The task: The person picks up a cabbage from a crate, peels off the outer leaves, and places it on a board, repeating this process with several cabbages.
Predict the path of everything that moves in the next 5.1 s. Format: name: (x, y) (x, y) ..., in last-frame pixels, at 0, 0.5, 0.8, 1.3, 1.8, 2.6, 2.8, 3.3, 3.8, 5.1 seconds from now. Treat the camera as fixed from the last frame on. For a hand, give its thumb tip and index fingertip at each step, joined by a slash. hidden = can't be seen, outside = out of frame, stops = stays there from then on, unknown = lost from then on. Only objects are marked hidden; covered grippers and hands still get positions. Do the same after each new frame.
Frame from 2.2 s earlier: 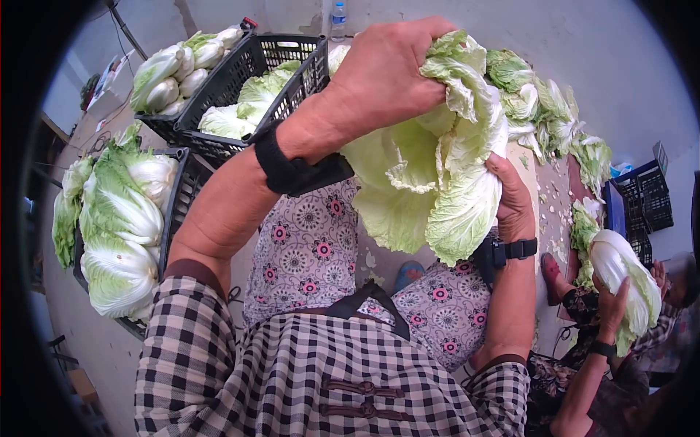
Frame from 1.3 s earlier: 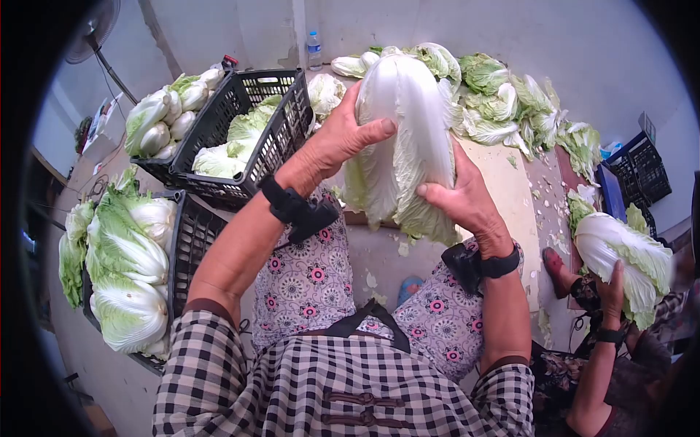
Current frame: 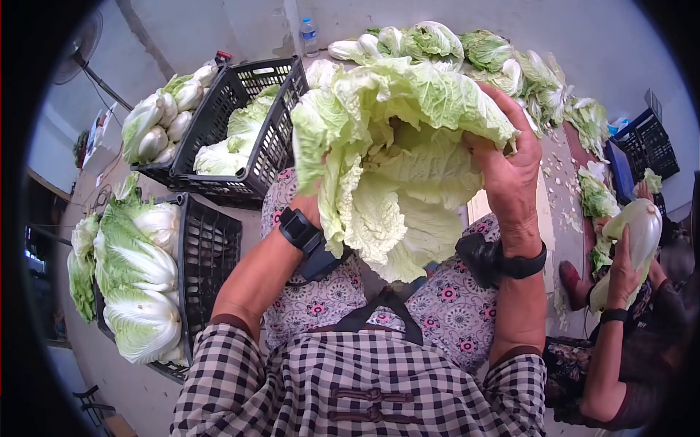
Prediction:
loose-leafed napa cabbage: (399, 158) (392, 154) (411, 155) (417, 168) (411, 168) (415, 167) (417, 159) (431, 122) (528, 106) hidden
left hand: (351, 154)/(367, 136) (362, 150)/(377, 135) (362, 167)/(377, 151) (368, 177)/(382, 158) (354, 178)/(372, 164) (343, 168)/(367, 164) (333, 137)/(358, 134) (396, 41)/(408, 36) (401, 72)/(412, 73) (219, 182)/(217, 175)
right hand: (467, 129)/(476, 89) (476, 126)/(487, 89) (491, 121)/(498, 98) (512, 111)/(515, 96) (525, 137)/(512, 105) (552, 128)/(536, 102) (561, 138)/(535, 97) (511, 113)/(488, 91) (582, 114)/(565, 99) (365, 77)/(345, 78)

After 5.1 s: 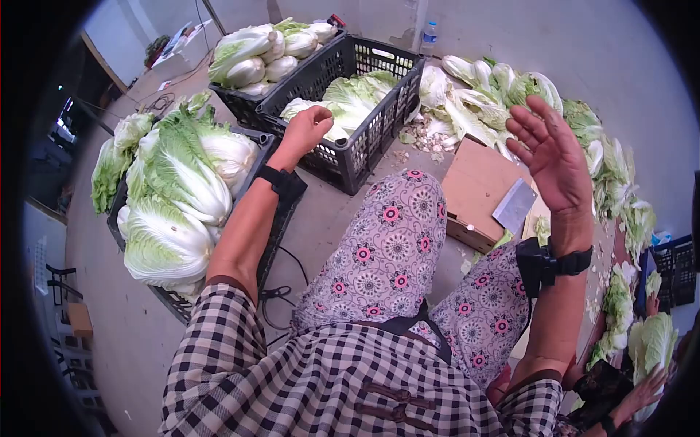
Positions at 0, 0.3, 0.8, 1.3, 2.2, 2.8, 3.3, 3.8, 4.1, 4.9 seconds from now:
slim pale napa cabbage: (306, 114) (306, 114) (306, 114) (317, 109) (319, 94) (486, 72) (560, 147) (557, 149) (574, 154) (632, 215)
left hand: (331, 122)/(329, 115) (334, 117)/(334, 108) (342, 144)/(356, 140) (344, 141)/(353, 136) (338, 86)/(334, 67) (514, 58)/(496, 19) (570, 178)/(543, 114) (576, 153)/(555, 120) (581, 184)/(569, 113) (556, 154)/(550, 144)
right hand: (553, 112)/(528, 100) (502, 122)/(485, 118) (502, 125)/(489, 124) (493, 127)/(484, 126) (497, 135)/(488, 133) (502, 155)/(551, 101) (583, 162)/(578, 139) (612, 167)/(584, 134) (604, 171)/(577, 135) (661, 227)/(649, 201)

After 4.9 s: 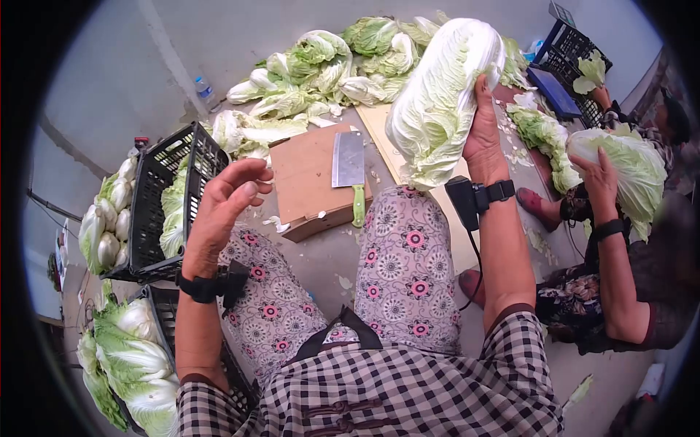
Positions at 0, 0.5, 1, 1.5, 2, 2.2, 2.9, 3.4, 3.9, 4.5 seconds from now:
slim pale napa cabbage: (443, 101) (454, 175) (432, 189) stops
large green napa cabbage: (175, 216) (175, 216) (175, 216) (175, 216) (175, 216) (175, 216) (174, 219) (142, 242) (169, 188) (250, 193)
black plastic crate: (177, 202) (177, 202) (177, 202) (177, 202) (183, 238) (178, 242) (163, 233) stops
left hand: (254, 184)/(264, 165) (221, 182)/(226, 174) (182, 247)/(186, 239) (191, 285)/(188, 276) (195, 290)/(184, 286) (194, 290)/(184, 284) (199, 236)/(201, 215) (127, 236)/(114, 223) (168, 217)/(112, 156) (172, 234)/(227, 156)
right hand: (484, 76)/(449, 66) (458, 164)/(459, 165) (439, 175)/(441, 172) (296, 161)/(296, 149) (187, 233)/(194, 224) (198, 204)/(205, 198) (232, 188)/(244, 187) (208, 207)/(214, 198) (173, 240)/(196, 126) (249, 132)/(253, 116)

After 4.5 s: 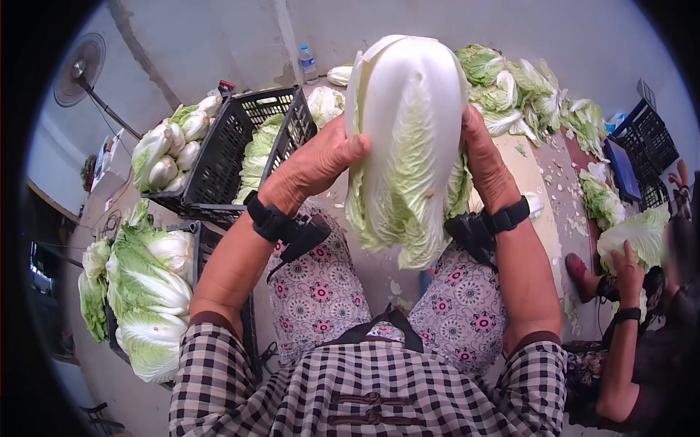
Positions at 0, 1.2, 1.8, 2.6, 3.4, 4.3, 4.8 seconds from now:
large green napa cabbage: (407, 147) (356, 133) (377, 206) (413, 216) (459, 180) (511, 199) (504, 198)
left hand: (371, 143)/(388, 112) (346, 131)/(317, 102) (381, 162)/(388, 140) (376, 162)/(395, 146) (430, 174)/(413, 100) (319, 115)/(324, 113) (299, 145)/(301, 145)
right hand: (453, 103)/(424, 92) (360, 181)/(384, 96) (413, 195)/(420, 147) (411, 193)/(421, 144) (484, 155)/(466, 127) (529, 198)/(517, 193) (520, 184)/(510, 186)

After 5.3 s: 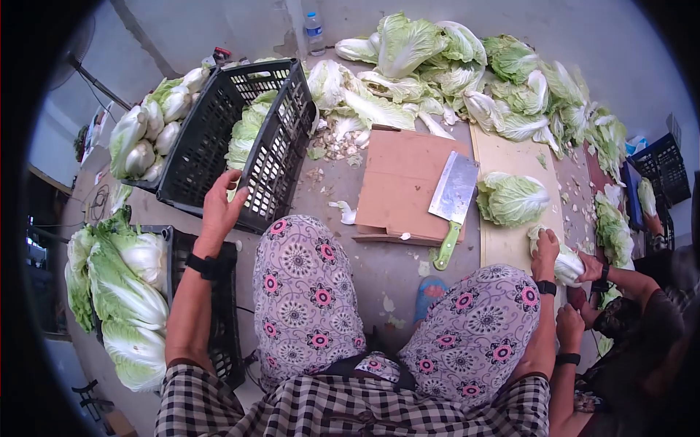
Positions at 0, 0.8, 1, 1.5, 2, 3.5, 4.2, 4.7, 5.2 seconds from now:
slim pale napa cabbage: (558, 258) (646, 305) (646, 305) (646, 305) (646, 305) (646, 305) (646, 305) (646, 305) hidden
leafy tapered napa cabbage: (257, 115) (257, 115) (257, 115) (266, 110) (262, 103) (402, 211) (397, 220) (392, 200) (413, 202)
black plastic crate: (241, 144) (218, 175) (222, 138) stops
left hand: (245, 192)/(238, 173) (234, 237)/(227, 220) (215, 192)/(214, 181) (266, 127)/(273, 110) (268, 108)/(260, 96) (340, 191)/(346, 124) (354, 200)/(376, 172) (337, 187)/(363, 119) (377, 213)/(375, 144)
right hand: (540, 230)/(547, 230) (522, 230)/(527, 203) (521, 228)/(525, 203) (487, 173)/(493, 166) (466, 156)/(473, 153) (466, 198)/(438, 194) (467, 197)/(461, 204) (458, 200)/(464, 169) (452, 214)/(453, 147)

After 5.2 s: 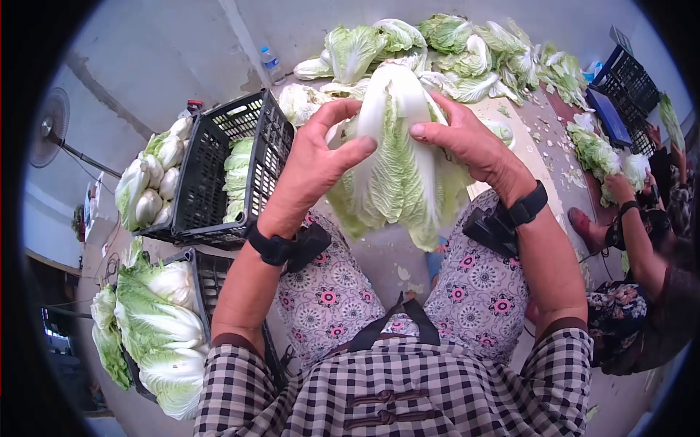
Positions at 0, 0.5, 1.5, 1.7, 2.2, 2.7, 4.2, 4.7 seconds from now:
leafy tapered napa cabbage: (396, 153) (409, 139) (423, 131) (435, 126) (480, 95) (511, 133) (498, 180) (498, 180)
white-stemmed napa cabbage: (238, 164) (238, 164) (238, 164) (238, 164) (238, 164) (238, 164) (248, 170) (214, 120)
narrow cabbage leaf: (341, 197) (321, 179) (335, 123) (334, 167) stops
left hand: (370, 138)/(358, 109) (318, 115)/(314, 92) (301, 58)/(273, 36) (371, 94)/(369, 79) (378, 97)/(380, 81) (292, 111)/(301, 105) (251, 170)/(242, 157) (197, 126)/(179, 110)
right hand: (414, 128)/(407, 101) (422, 114)/(420, 89) (428, 117)/(430, 82) (437, 103)/(445, 79) (518, 71)/(513, 52) (536, 115)/(520, 106) (472, 135)/(472, 134) (463, 113)/(464, 92)

